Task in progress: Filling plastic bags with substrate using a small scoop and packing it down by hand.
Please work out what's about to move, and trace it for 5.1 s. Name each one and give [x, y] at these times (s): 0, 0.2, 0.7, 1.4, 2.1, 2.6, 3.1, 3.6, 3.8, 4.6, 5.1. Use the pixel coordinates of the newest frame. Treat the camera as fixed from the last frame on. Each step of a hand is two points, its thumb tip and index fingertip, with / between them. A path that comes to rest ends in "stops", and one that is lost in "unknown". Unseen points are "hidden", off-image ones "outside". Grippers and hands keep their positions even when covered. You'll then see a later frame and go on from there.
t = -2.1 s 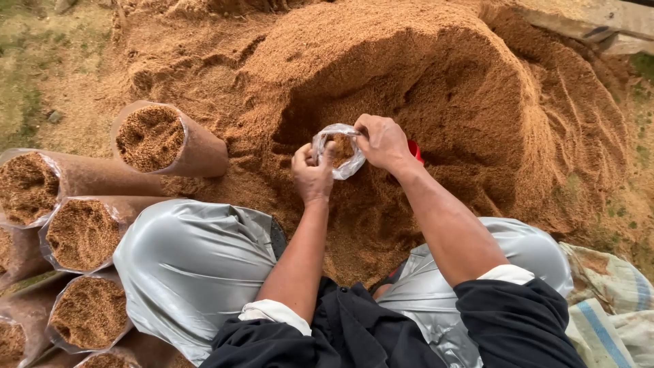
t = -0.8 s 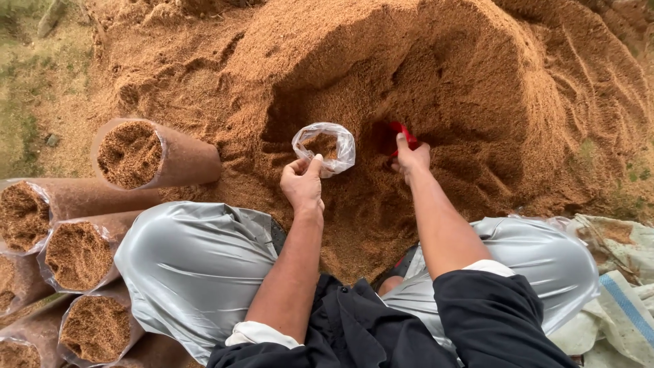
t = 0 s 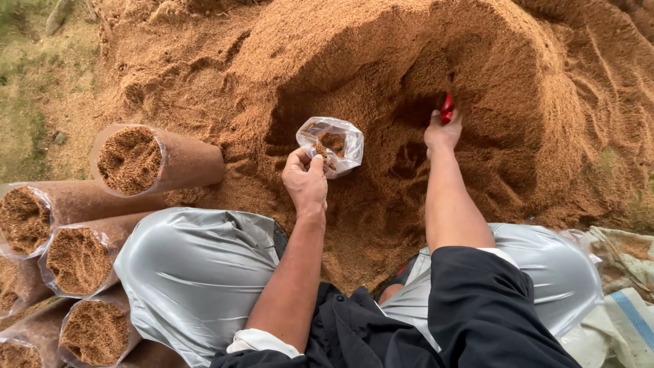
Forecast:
clear plastic bag partly filled with substrate: [331, 146] [336, 142] [346, 131] [332, 133] [329, 136] [332, 135] [336, 137] [325, 145] [324, 144] [318, 154] [320, 161]
small red plastic scoop: [446, 108] [433, 116] [415, 107] [335, 124] [449, 118] [416, 119] [383, 115] [318, 141] [342, 122] [386, 156] [386, 156]
left hand: [316, 155]/[312, 150] [319, 151]/[317, 143] [331, 130]/[333, 119] [321, 132]/[324, 121] [312, 141]/[308, 129] [315, 139]/[312, 128] [318, 138]/[315, 124] [313, 142]/[312, 128] [307, 148]/[303, 133] [296, 157]/[293, 149] [300, 168]/[291, 159]
right hand: [436, 109]/[455, 107] [432, 114]/[444, 114] [429, 96]/[420, 98] [344, 128]/[356, 97] [444, 117]/[466, 114] [419, 115]/[438, 119] [400, 109]/[395, 102] [332, 147]/[339, 113] [355, 127]/[370, 96] [345, 147]/[345, 147] [350, 146]/[351, 151]

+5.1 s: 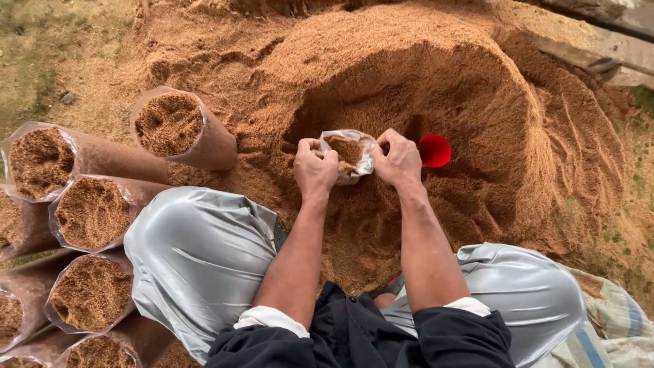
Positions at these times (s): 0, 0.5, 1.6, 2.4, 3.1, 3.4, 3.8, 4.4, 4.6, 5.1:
left hand: [329, 156]/[322, 146] [327, 141]/[331, 142] [335, 145]/[338, 146] [344, 145]/[344, 145] [337, 157]/[335, 167] [339, 155]/[341, 166] [336, 159]/[333, 170] [327, 137]/[330, 145] [336, 133]/[338, 134] [336, 162]/[326, 164]
right hand: [376, 146]/[376, 152] [345, 189]/[343, 158] [329, 169]/[331, 170] [336, 161]/[339, 163] [346, 165]/[343, 170] [340, 153]/[339, 163] [334, 154]/[329, 161] [354, 172]/[355, 173] [351, 168]/[353, 167] [347, 160]/[336, 154]

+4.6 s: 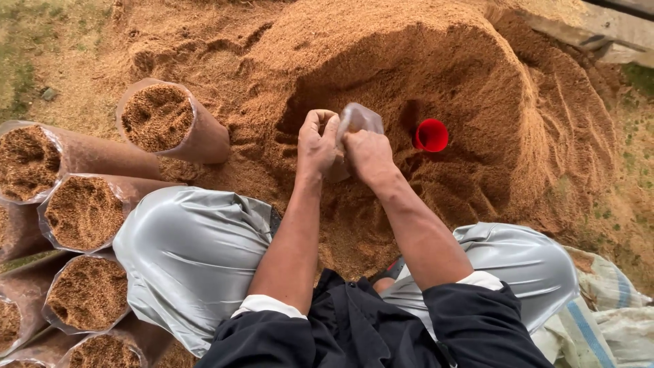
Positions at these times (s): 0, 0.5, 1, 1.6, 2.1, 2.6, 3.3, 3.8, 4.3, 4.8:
clear plastic bag partly filled with substrate: [353, 136] [345, 150] [341, 153] [339, 150] [339, 149] [343, 150] [343, 151] [352, 145] [355, 144] [362, 135]
small red plastic scoop: [431, 135] [431, 135] [431, 135] [431, 135] [431, 135] [441, 134] [433, 130] [440, 171] [421, 150] [429, 136]
left hand: [334, 120]/[336, 120] [334, 149]/[324, 151] [312, 155]/[315, 149] [312, 149]/[315, 148] [326, 146]/[311, 143] [329, 145]/[316, 154] [337, 164]/[329, 173] [350, 157]/[340, 170] [352, 158]/[344, 167] [357, 146]/[328, 140]
right hand: [349, 156]/[351, 154] [345, 147]/[334, 142] [326, 160]/[327, 160] [324, 162]/[327, 158] [364, 131]/[350, 132] [441, 137]/[456, 145] [437, 133]/[452, 137] [438, 168]/[453, 168] [419, 146]/[433, 146] [439, 137]/[438, 131]

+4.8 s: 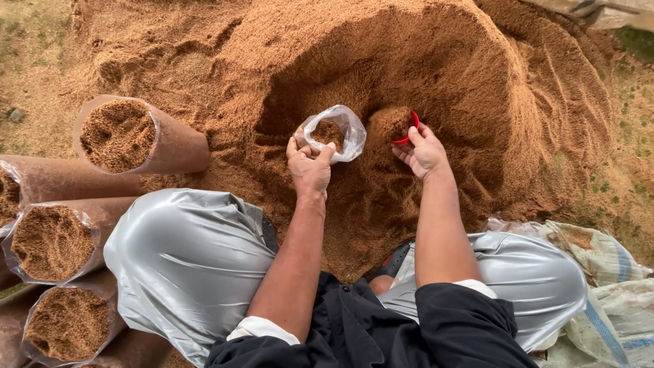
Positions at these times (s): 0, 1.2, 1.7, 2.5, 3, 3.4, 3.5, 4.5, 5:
clear plastic bag partly filled with substrate: [333, 135] [329, 115] [325, 111] [330, 113] [330, 113] [327, 116] [326, 116] [312, 141] [313, 140]
small red plastic scoop: [405, 127] [363, 87] [400, 132] [403, 104] [358, 94] [361, 89] [385, 91] [408, 167] [408, 167]
left hand: [329, 147]/[300, 143] [319, 125]/[319, 136] [323, 123]/[322, 137] [327, 124]/[324, 137] [327, 120]/[327, 135] [319, 125]/[320, 139] [316, 127]/[318, 141] [310, 151]/[287, 145] [309, 160]/[289, 145]
right hand: [414, 126]/[414, 121] [363, 104]/[378, 80] [398, 130]/[417, 131] [409, 108]/[410, 104] [355, 106]/[373, 83] [359, 110]/[377, 86] [380, 108]/[403, 90] [320, 144]/[302, 137] [311, 163]/[304, 143]

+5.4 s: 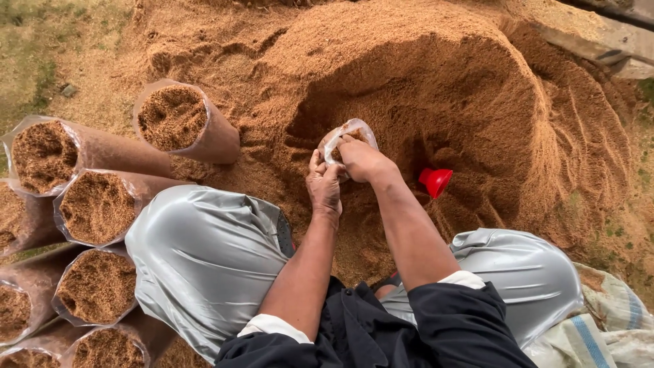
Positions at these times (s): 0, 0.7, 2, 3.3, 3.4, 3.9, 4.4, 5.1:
clear plastic bag partly filled with substrate: [346, 146] [345, 151] [345, 151] [351, 153] [352, 153] [357, 150] [364, 149] [362, 156]
left hand: [341, 166]/[316, 150] [336, 166]/[316, 148] [337, 165]/[325, 149] [352, 179]/[321, 156] [353, 178]/[318, 154] [355, 179]/[322, 155] [359, 177]/[334, 151] [358, 184]/[338, 162]
right hand: [341, 171]/[342, 148] [343, 174]/[337, 169] [340, 173]/[342, 160] [362, 186]/[357, 172] [365, 188]/[358, 176] [362, 198]/[351, 151] [365, 195]/[358, 149] [361, 202]/[361, 150]

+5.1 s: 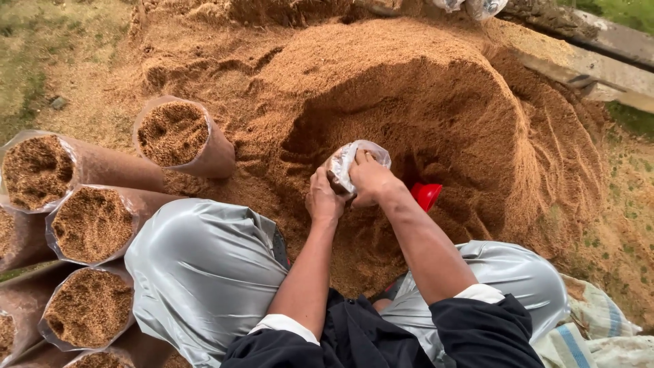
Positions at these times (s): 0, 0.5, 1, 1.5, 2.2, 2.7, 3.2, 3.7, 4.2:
small red plastic scoop: [426, 195] [426, 195] [426, 195] [426, 195] [426, 195] [426, 195] [423, 192] [417, 179] [417, 172]
left hand: [350, 194]/[330, 172] [350, 191]/[327, 174] [353, 190]/[320, 168] [312, 173]/[326, 161] [322, 184]/[319, 174] [333, 167]/[329, 169] [321, 157]/[319, 172] [325, 158]/[325, 176] [329, 156]/[327, 173]
right hand: [354, 212]/[354, 161] [357, 211]/[355, 179] [360, 191]/[358, 179] [351, 198]/[345, 184] [354, 201]/[351, 174] [394, 160]/[393, 156] [432, 183]/[435, 191] [418, 178]/[430, 185] [416, 174]/[431, 175]

